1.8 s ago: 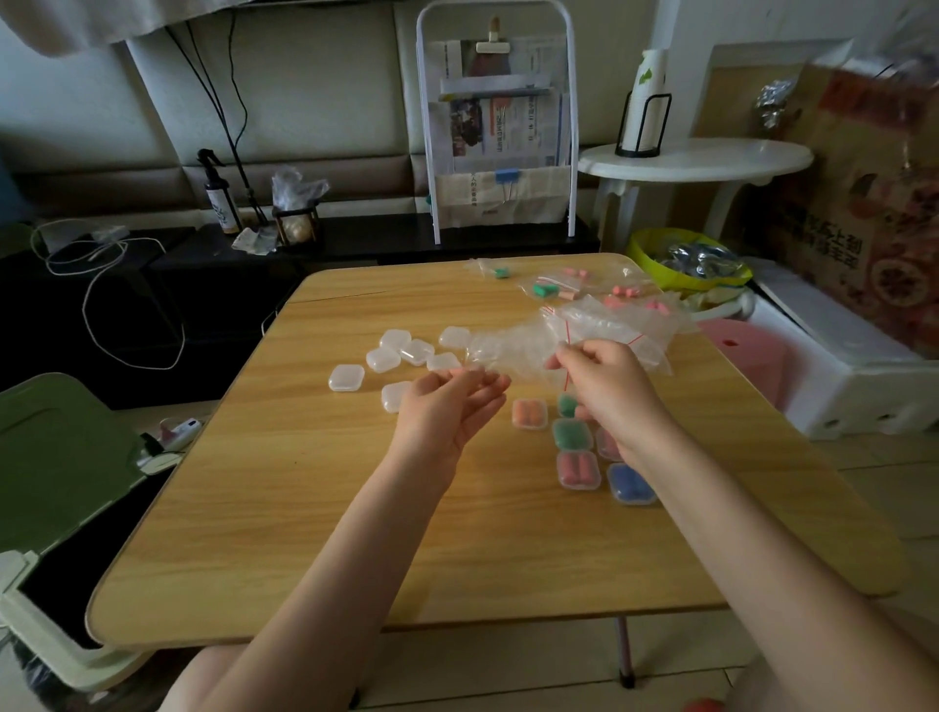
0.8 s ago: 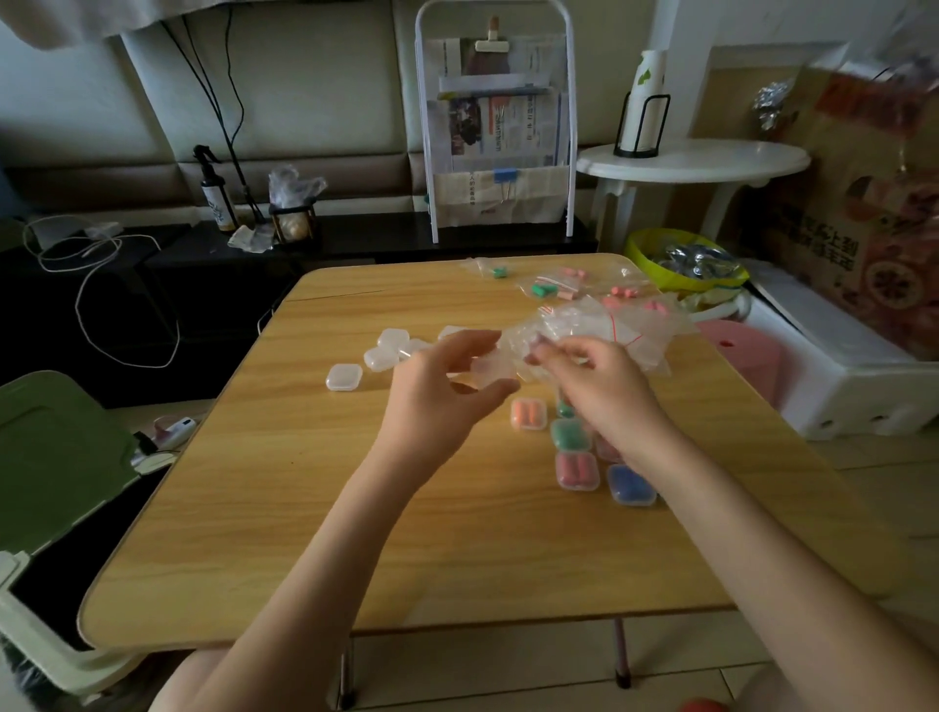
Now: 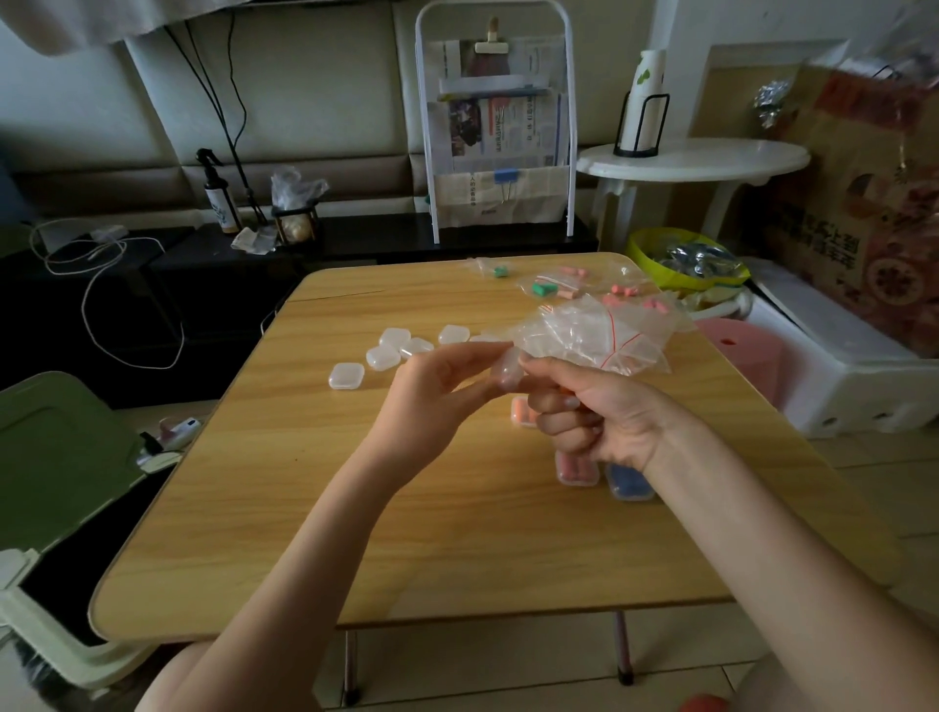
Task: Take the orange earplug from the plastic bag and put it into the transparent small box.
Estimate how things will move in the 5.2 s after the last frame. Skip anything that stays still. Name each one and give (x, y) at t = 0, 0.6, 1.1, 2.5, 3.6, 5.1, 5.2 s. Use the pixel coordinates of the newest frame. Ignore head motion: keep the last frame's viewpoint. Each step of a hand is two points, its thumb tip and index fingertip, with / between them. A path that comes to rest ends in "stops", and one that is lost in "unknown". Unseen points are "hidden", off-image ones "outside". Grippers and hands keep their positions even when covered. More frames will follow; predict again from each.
small clear box (for orange earplugs): (509, 368) (516, 386) (523, 414) (484, 399) (533, 410) (567, 421) (564, 410)
orange earplug: hidden hidden hidden (480, 409) (534, 418) (558, 422) (556, 415)
orange earplug: (571, 402) hidden hidden (556, 505) (679, 561) (572, 423) (570, 414)
small box with blue earplugs: (629, 482) (629, 482) (629, 482) hidden (647, 474) stops
left hand: (513, 378)/(517, 346) (485, 386)/(497, 402) (514, 408)/(543, 418) (479, 397)/(499, 389) (523, 402)/(522, 393) (523, 386)/(576, 422) (511, 384)/(577, 420)
right hand: (517, 364)/(516, 385) (525, 345)/(544, 395) (565, 348)/(551, 385) (507, 369)/(513, 374) (681, 590)/(684, 557) (566, 396)/(565, 338) (546, 432)/(540, 361)

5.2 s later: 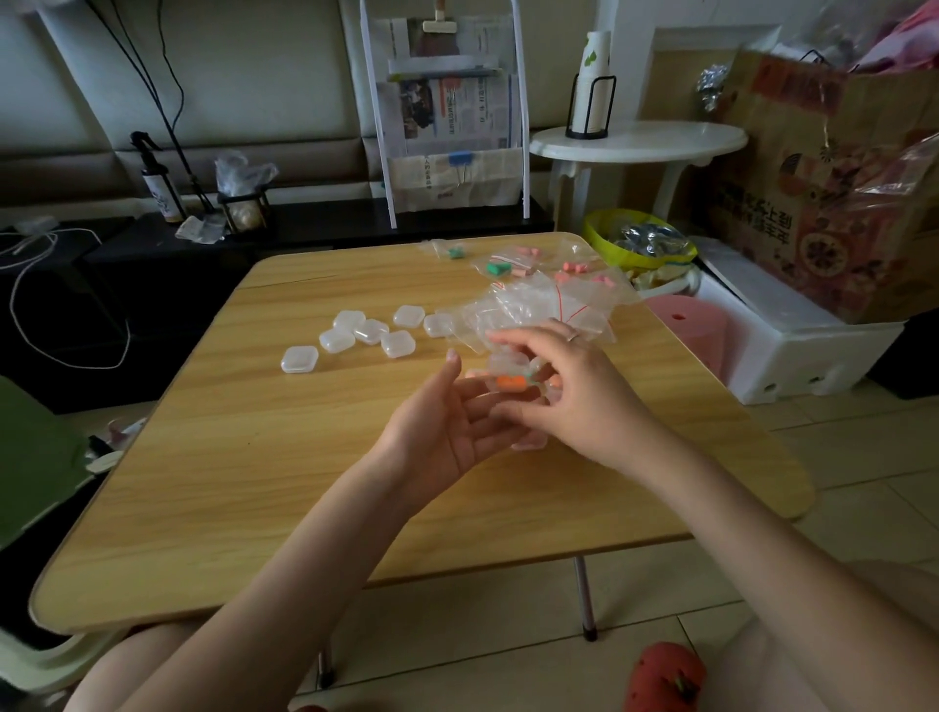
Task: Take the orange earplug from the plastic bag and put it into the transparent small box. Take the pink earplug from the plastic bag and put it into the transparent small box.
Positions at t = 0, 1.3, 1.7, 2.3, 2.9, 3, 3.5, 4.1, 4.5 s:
small clear box (for orange earplugs): (511, 377) (457, 384) (448, 403) (462, 418) stops
small clear box (for pink earplugs): (398, 344) (398, 344) (398, 344) (398, 344) (409, 357) (410, 358) (418, 350) stops
orange earplug: (505, 383) (452, 388) (454, 401) (456, 419) stops
orange earplug: (518, 382) (463, 381) (466, 396) (469, 416) stops
clear zip bag for pink earplugs: (602, 279) (602, 279) (602, 279) (602, 279) (602, 279) (602, 279) (568, 271) (529, 263) (487, 244)
clear bag with pink earplugs: (575, 267) (575, 267) (575, 267) (575, 267) (575, 267) (575, 267) (552, 260) (526, 252) (483, 233)
clear bag with green earplugs: (500, 267) (500, 267) (500, 267) (500, 267) (500, 267) (500, 267) (500, 267) (500, 267) (443, 258)
left hand: (459, 355)/(524, 387) (447, 367)/(470, 389) (455, 411)/(450, 376) (418, 365)/(405, 337) (406, 362)/(400, 340) (415, 365)/(401, 343) (419, 354)/(411, 328) (425, 355)/(417, 330) (425, 356)/(418, 331)
right hand: (493, 398)/(486, 330) (465, 383)/(448, 368) (464, 408)/(438, 382) (476, 362)/(458, 354) (495, 322)/(487, 314) (504, 310)/(498, 307) (551, 258)/(547, 241) (539, 248)/(526, 252) (486, 245)/(469, 231)

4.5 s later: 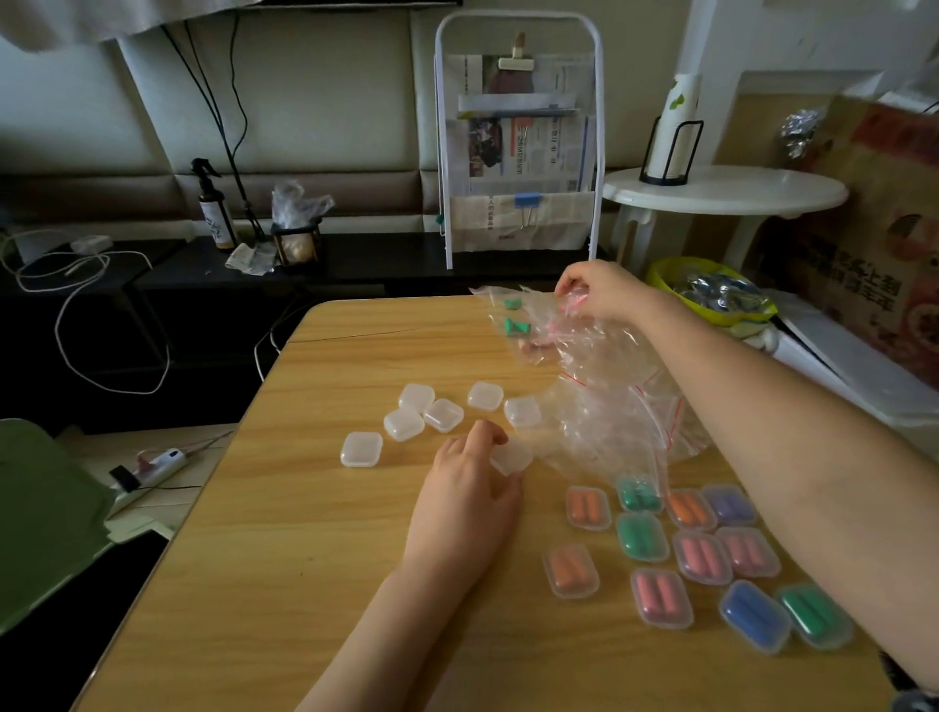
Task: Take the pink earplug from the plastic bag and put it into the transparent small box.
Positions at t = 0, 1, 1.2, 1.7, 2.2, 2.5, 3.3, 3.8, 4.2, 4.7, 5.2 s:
small clear box (for pink earplugs): (511, 455) (476, 443) (471, 444) (471, 443) (479, 451) (496, 469) (498, 482) stops
pink earplug: hidden hidden hidden hidden hidden hidden (452, 371) (416, 382) hidden hidden hidden
clear zip bag for pink earplugs: (578, 316) (484, 350) (475, 362) (475, 362) (473, 365) (492, 346) (466, 378) (425, 399) (446, 414) (507, 439) (511, 449)
clear bag with pink earplugs: (572, 301) (477, 341) (474, 353) (474, 353) (469, 346) (488, 328) (480, 359) (504, 324) (500, 363) stops
clear bag with green earplugs: (519, 323) (457, 348) (451, 361) stops
clear bag with green earplugs: (508, 301) (508, 301) (435, 309) (425, 313) (414, 333) stops
left hand: (514, 467)/(507, 434) (479, 453)/(469, 424) (471, 458)/(462, 427) (471, 457)/(463, 428) (479, 461)/(466, 432) (494, 478)/(483, 442) (473, 395)/(454, 390) (443, 415)/(426, 402) (460, 406)/(433, 409) (516, 443)/(511, 447) (501, 445)/(504, 461)
right hand: (572, 313)/(554, 297) (477, 359)/(443, 339) (464, 296)/(454, 309) (425, 320)/(427, 341) (473, 363)/(472, 353) (504, 318)/(492, 323) (486, 349)/(495, 340) (525, 305)/(532, 292) (462, 434)/(463, 409) (531, 444)/(518, 440) (514, 448)/(521, 460)

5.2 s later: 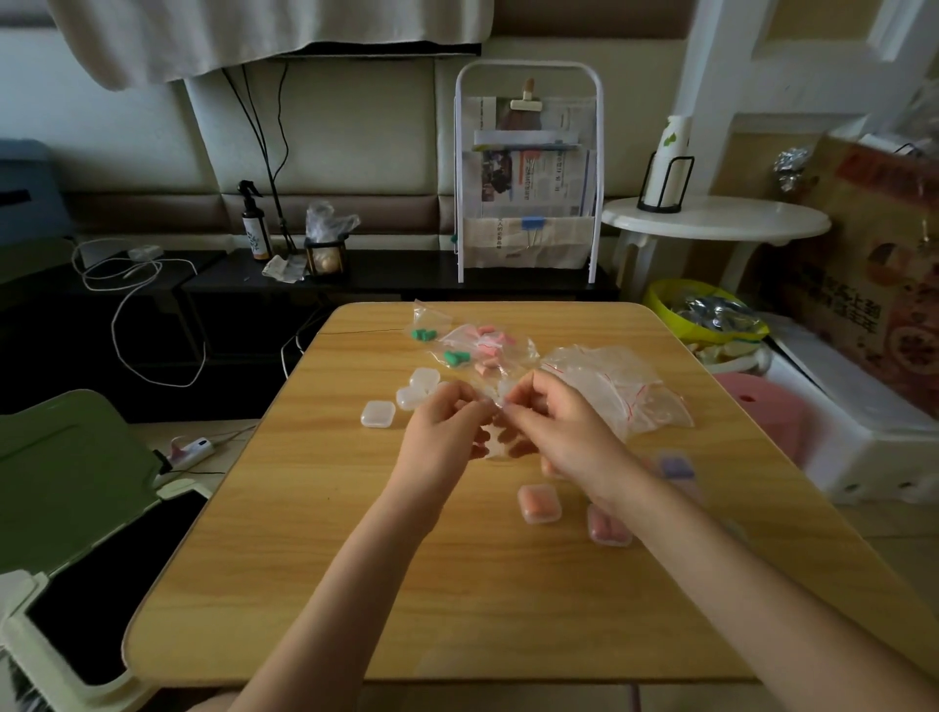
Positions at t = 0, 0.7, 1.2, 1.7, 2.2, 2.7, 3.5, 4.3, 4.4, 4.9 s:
pink earplug: hidden hidden hidden (482, 412) (477, 410) (483, 409) (474, 402) (485, 403) (456, 433) hidden
pink earplug: hidden hidden hidden (494, 416) (492, 417) (494, 417) (486, 411) (495, 406) (465, 436) hidden
clear zip bag for pink earplugs: (493, 398) (501, 382) (495, 389) (498, 401) (494, 407) (494, 407) (488, 407) (424, 378) (436, 378) (470, 390)
left hand: (487, 401)/(489, 412) (494, 394)/(490, 428) (527, 399)/(515, 437) (472, 405)/(465, 400) (466, 411)/(450, 398) (471, 412)/(474, 423) (456, 407)/(464, 412) (424, 416)/(441, 409) (446, 423)/(471, 417) (459, 422)/(456, 430)
right hand: (497, 400)/(502, 410) (512, 388)/(516, 418) (510, 412)/(501, 432) (495, 402)/(471, 372) (470, 419)/(483, 427) (482, 415)/(477, 404) (474, 415)/(467, 394) (487, 400)/(481, 399) (462, 431)/(450, 420) (473, 417)/(471, 352)

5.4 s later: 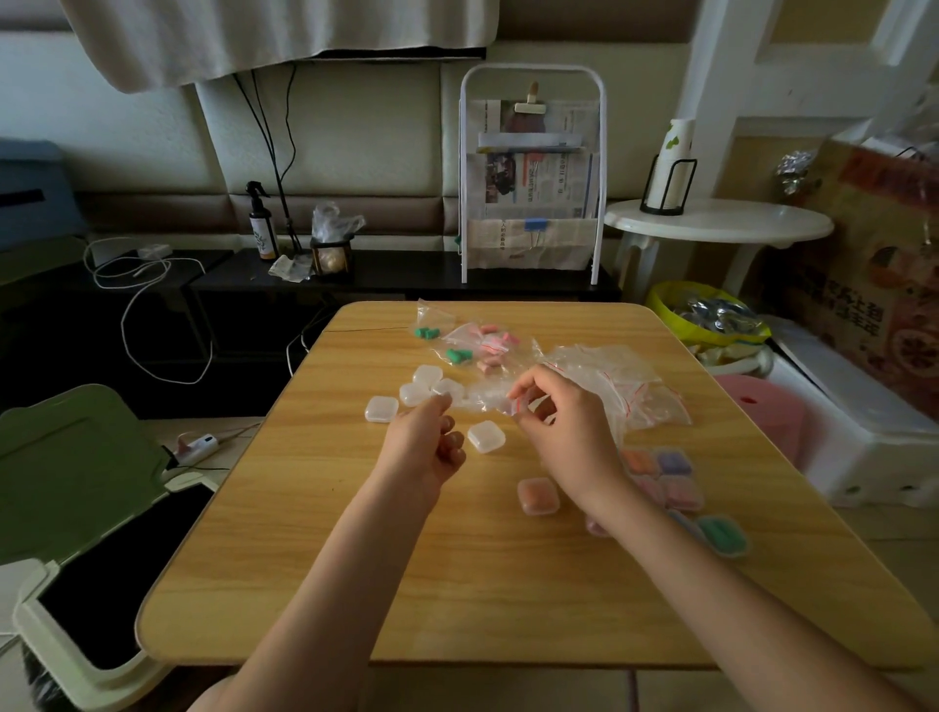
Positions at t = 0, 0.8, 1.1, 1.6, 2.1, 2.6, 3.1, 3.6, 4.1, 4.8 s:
small clear box (for pink earplugs): (486, 436) (488, 436) (491, 426) (523, 403) (516, 402) (518, 413) (519, 425) (522, 409) (486, 379) (472, 387)
clear zip bag for pink earplugs: (491, 393) (594, 391) (593, 390) (629, 382) stops
left hand: (448, 402)/(452, 406) (488, 441)/(458, 399) (493, 427)/(469, 398) (516, 415)/(495, 379) (534, 414)/(510, 377) (531, 424)/(512, 387) (528, 431)/(517, 393) (533, 429)/(501, 398) (493, 376)/(510, 392) (475, 386)/(521, 388)
right hand: (514, 406)/(509, 402) (634, 386)/(624, 365) (635, 386)/(624, 373) (530, 390)/(532, 368) (508, 396)/(513, 384) (513, 414)/(512, 402) (512, 420)/(509, 415) (520, 391)/(521, 390) (521, 392)/(513, 374) (496, 394)/(498, 397)

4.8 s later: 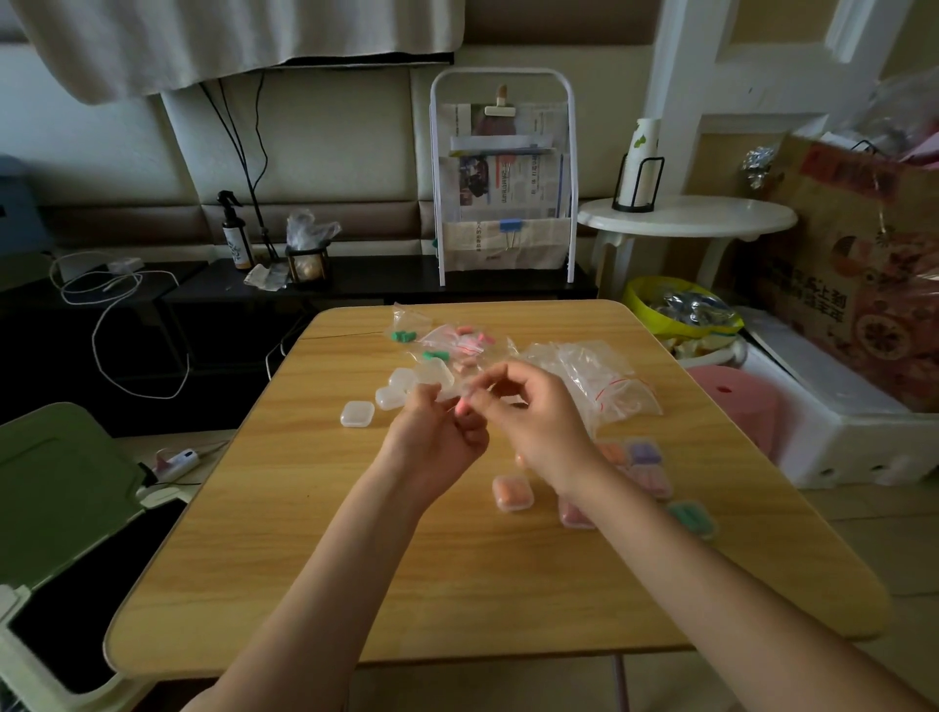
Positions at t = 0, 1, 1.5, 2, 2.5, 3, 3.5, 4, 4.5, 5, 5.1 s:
small clear box (for pink earplugs): (440, 386) (487, 376) (433, 393) (442, 383) (475, 392) (488, 394) (490, 395) (499, 405) (495, 401) (532, 397) (549, 389)
pink earplug: (462, 407) (484, 386) (460, 388) (438, 391) (465, 394) (476, 399) (478, 401) (490, 409) (489, 403) (526, 396) (543, 387)
pink earplug: hidden hidden hidden (465, 398) (487, 395) (491, 403) (493, 409) (506, 408) (502, 401) (539, 398) (557, 389)
left hand: (446, 386)/(491, 386) (486, 385)/(496, 399) (455, 401)/(470, 396) (453, 395)/(457, 389) (474, 399)/(486, 391) (484, 399)/(490, 395) (485, 402)/(499, 401) (489, 403)/(502, 408) (481, 396)/(498, 404) (512, 462)/(507, 436) (527, 494)/(525, 464)
right hand: (465, 393)/(466, 395) (489, 370)/(482, 381) (451, 428)/(448, 410) (475, 401)/(471, 392) (495, 394)/(486, 390) (505, 395)/(485, 391) (489, 403)/(485, 400) (515, 370)/(496, 345) (487, 405)/(484, 392) (514, 400)/(522, 386) (528, 392)/(529, 374)

